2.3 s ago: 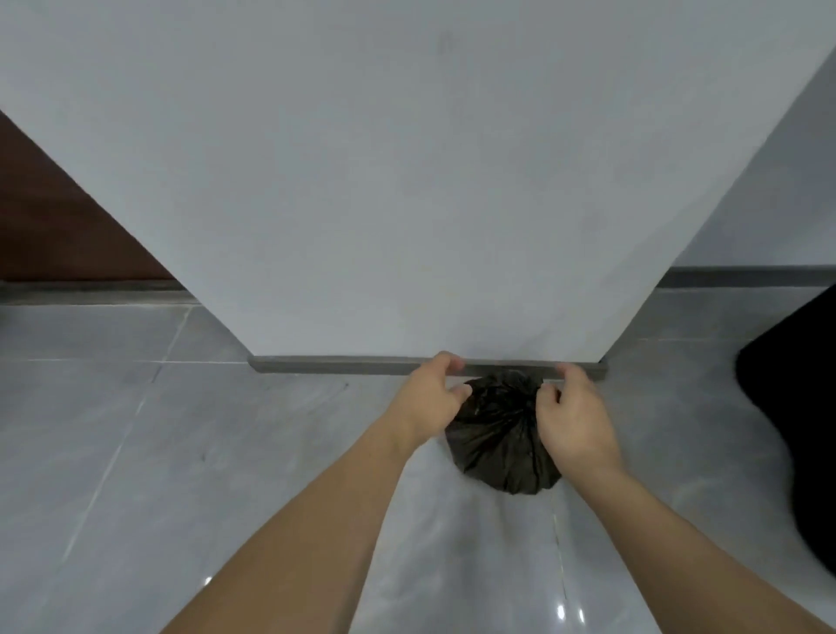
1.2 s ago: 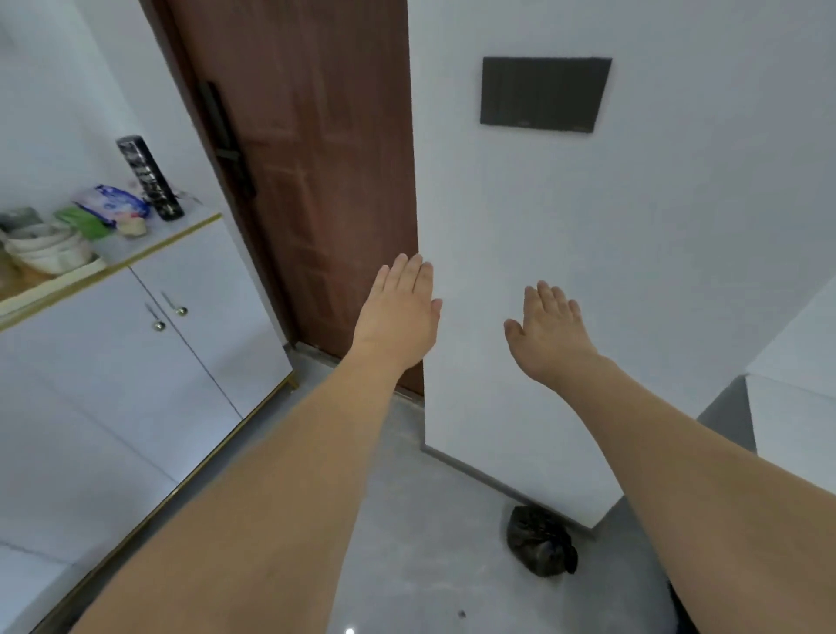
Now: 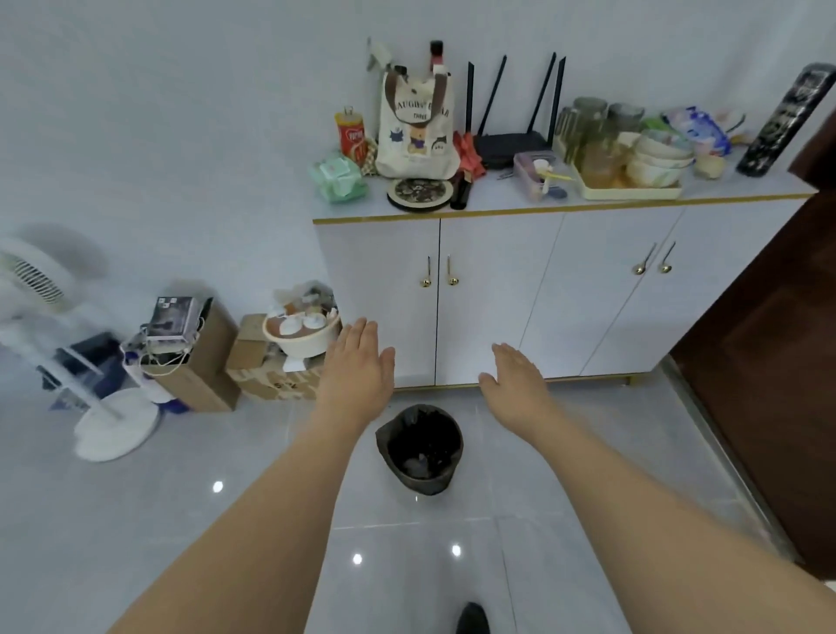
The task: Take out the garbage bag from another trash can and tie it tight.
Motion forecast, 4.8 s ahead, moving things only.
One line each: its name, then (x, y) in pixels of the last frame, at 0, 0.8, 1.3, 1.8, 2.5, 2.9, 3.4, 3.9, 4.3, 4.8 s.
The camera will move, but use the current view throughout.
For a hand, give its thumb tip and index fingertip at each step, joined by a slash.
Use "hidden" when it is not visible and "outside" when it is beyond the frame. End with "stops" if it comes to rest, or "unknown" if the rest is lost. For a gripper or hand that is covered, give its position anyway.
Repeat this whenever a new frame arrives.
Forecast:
black garbage bag: (421, 447) (421, 447) (421, 447) (422, 451) (422, 439) (425, 445) (432, 459) (438, 460) (434, 479) (438, 469)
left hand: (389, 348)/(369, 330) (379, 464)/(378, 469) (386, 464)/(393, 467) (391, 467)/(393, 470) (387, 434)/(385, 436) (391, 428)/(392, 438) (399, 463)/(394, 463) (412, 454)/(408, 452) (394, 476)/(397, 478) (405, 471)/(408, 473)
right hand: (485, 373)/(496, 345) (457, 479)/(455, 485) (452, 476)/(443, 479) (450, 477)/(446, 476) (460, 432)/(458, 435) (465, 422)/(462, 429) (459, 449)/(461, 452) (461, 453)/(455, 448) (462, 480)/(472, 453) (459, 468)/(459, 451)

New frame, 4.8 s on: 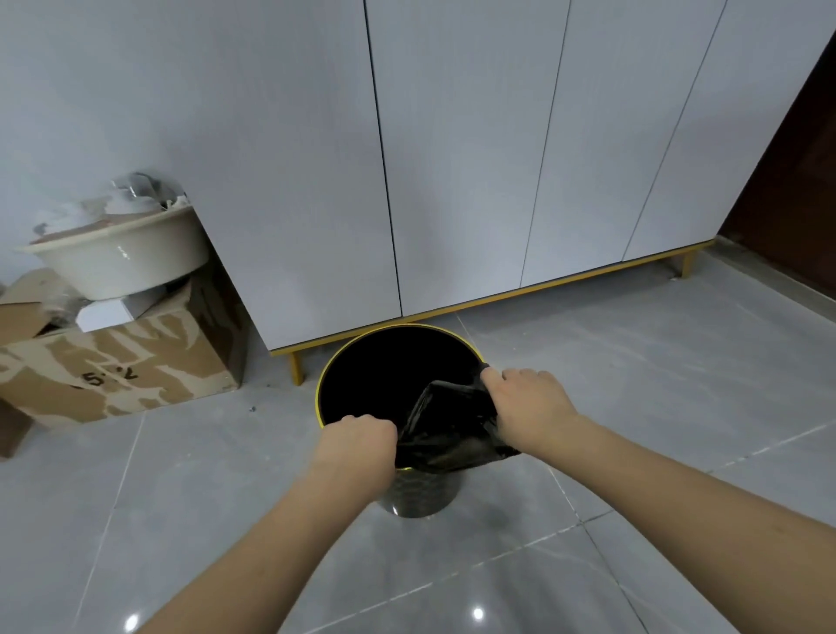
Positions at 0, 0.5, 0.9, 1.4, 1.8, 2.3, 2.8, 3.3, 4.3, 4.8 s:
black garbage bag: (448, 429) (420, 398) (489, 317) (595, 513) (539, 508) (530, 533) (541, 494) (547, 506) (554, 494) (548, 492)
left hand: (370, 445)/(378, 448) (361, 360)/(381, 368) (478, 269)/(498, 274) (561, 463)/(551, 475) (485, 544)/(452, 548) (423, 547)/(430, 564) (468, 470)/(468, 495) (458, 607)/(479, 586) (503, 483)/(482, 490) (511, 461)/(511, 470)
right hand: (498, 407)/(488, 372) (471, 391)/(465, 371) (574, 232)/(555, 237) (613, 384)/(602, 374) (628, 425)/(623, 423) (639, 566)/(654, 571) (605, 442)/(603, 455) (612, 432)/(618, 438) (547, 498)/(524, 457) (569, 503)/(560, 496)

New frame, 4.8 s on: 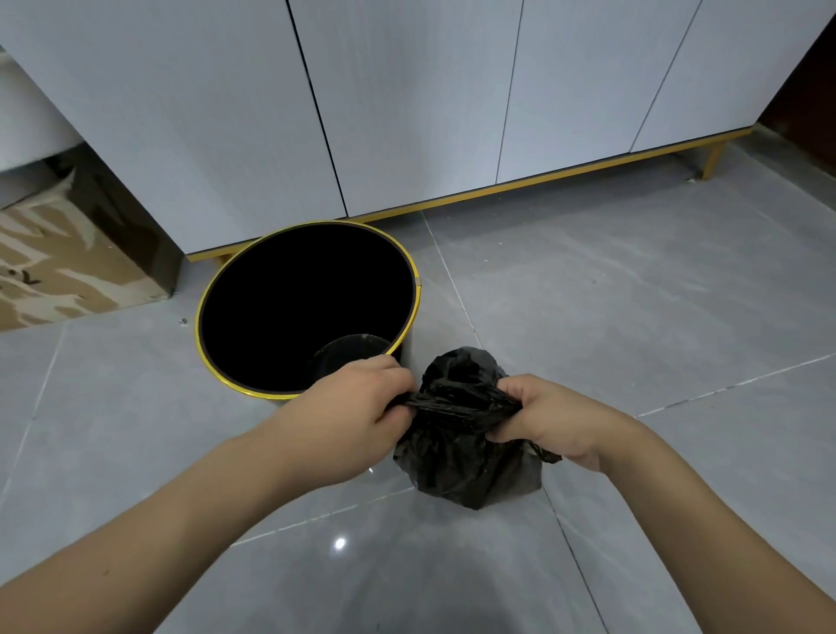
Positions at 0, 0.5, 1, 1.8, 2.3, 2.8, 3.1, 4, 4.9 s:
black garbage bag: (464, 431) (477, 464) (494, 437) (492, 453) (493, 462) (485, 470) (488, 477) (452, 463) (455, 434)
left hand: (414, 395)/(415, 405) (446, 391)/(457, 393) (463, 409)/(460, 426) (482, 382)/(493, 397) (513, 447)/(481, 385) (464, 424)/(477, 405) (477, 470)/(472, 420) (407, 425)/(398, 457) (444, 481)/(446, 476)
right hand: (491, 443)/(481, 436) (469, 454)/(483, 450) (534, 439)/(527, 434) (522, 452)/(540, 446) (529, 432)/(523, 421) (513, 447)/(496, 459) (515, 427)/(515, 444) (500, 464)/(544, 470) (478, 432)/(465, 437)

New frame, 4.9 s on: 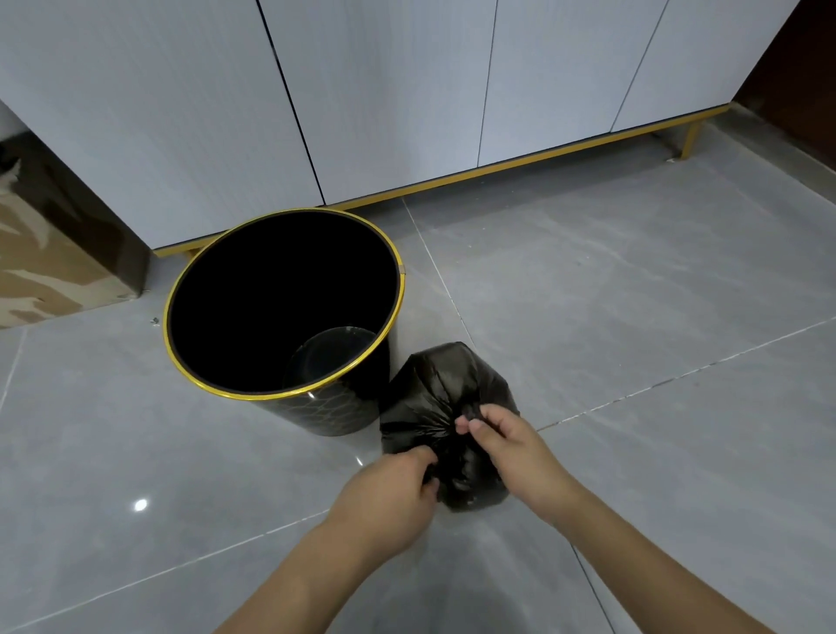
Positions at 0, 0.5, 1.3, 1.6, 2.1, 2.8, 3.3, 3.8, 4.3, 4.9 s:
black garbage bag: (447, 425) (440, 450) (488, 450) (487, 456) (494, 468) (491, 480) (481, 478) (477, 480) (473, 477) (487, 480)
left hand: (437, 473)/(439, 467) (393, 428)/(407, 425) (440, 409)/(447, 419) (454, 390)/(465, 394) (482, 432)/(474, 406) (455, 438)/(458, 433) (446, 426)/(449, 425) (443, 416)/(446, 415) (436, 424)/(443, 412) (468, 423)/(472, 431)
right hand: (470, 421)/(457, 427) (427, 475)/(436, 456) (513, 426)/(503, 413) (506, 428)/(492, 418) (503, 415)/(494, 415) (512, 440)/(487, 420) (501, 446)/(494, 447) (498, 457)/(477, 453) (495, 455)/(477, 448) (523, 427)/(499, 397)

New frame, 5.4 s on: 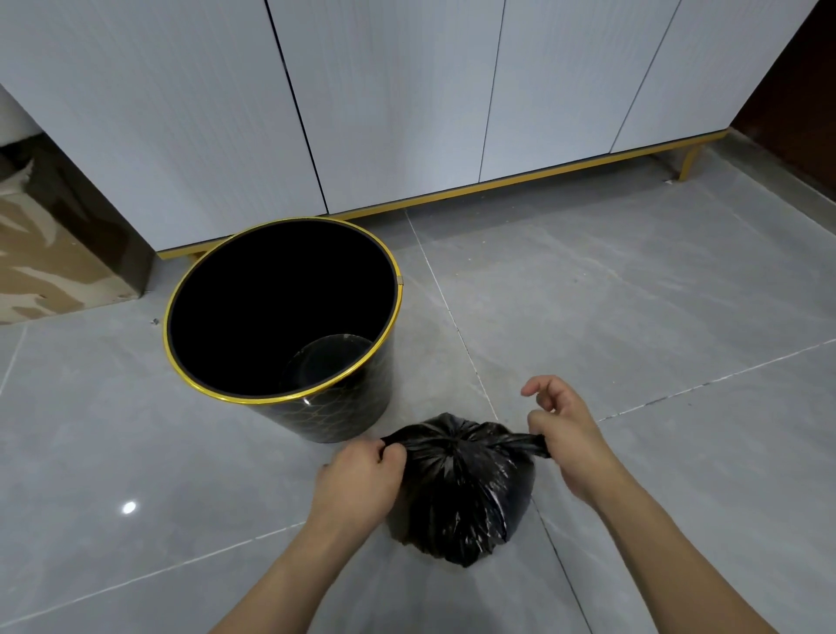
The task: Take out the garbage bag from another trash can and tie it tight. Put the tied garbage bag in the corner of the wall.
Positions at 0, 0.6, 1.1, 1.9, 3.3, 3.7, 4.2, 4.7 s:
black garbage bag: (460, 486) (453, 492) (491, 429) hidden hidden hidden hidden outside
left hand: (391, 443)/(378, 473) (404, 446)/(408, 452) (414, 362)/(418, 385) unknown
right hand: (538, 428)/(523, 397) (481, 452)/(476, 448) (535, 337)/(527, 359) unknown

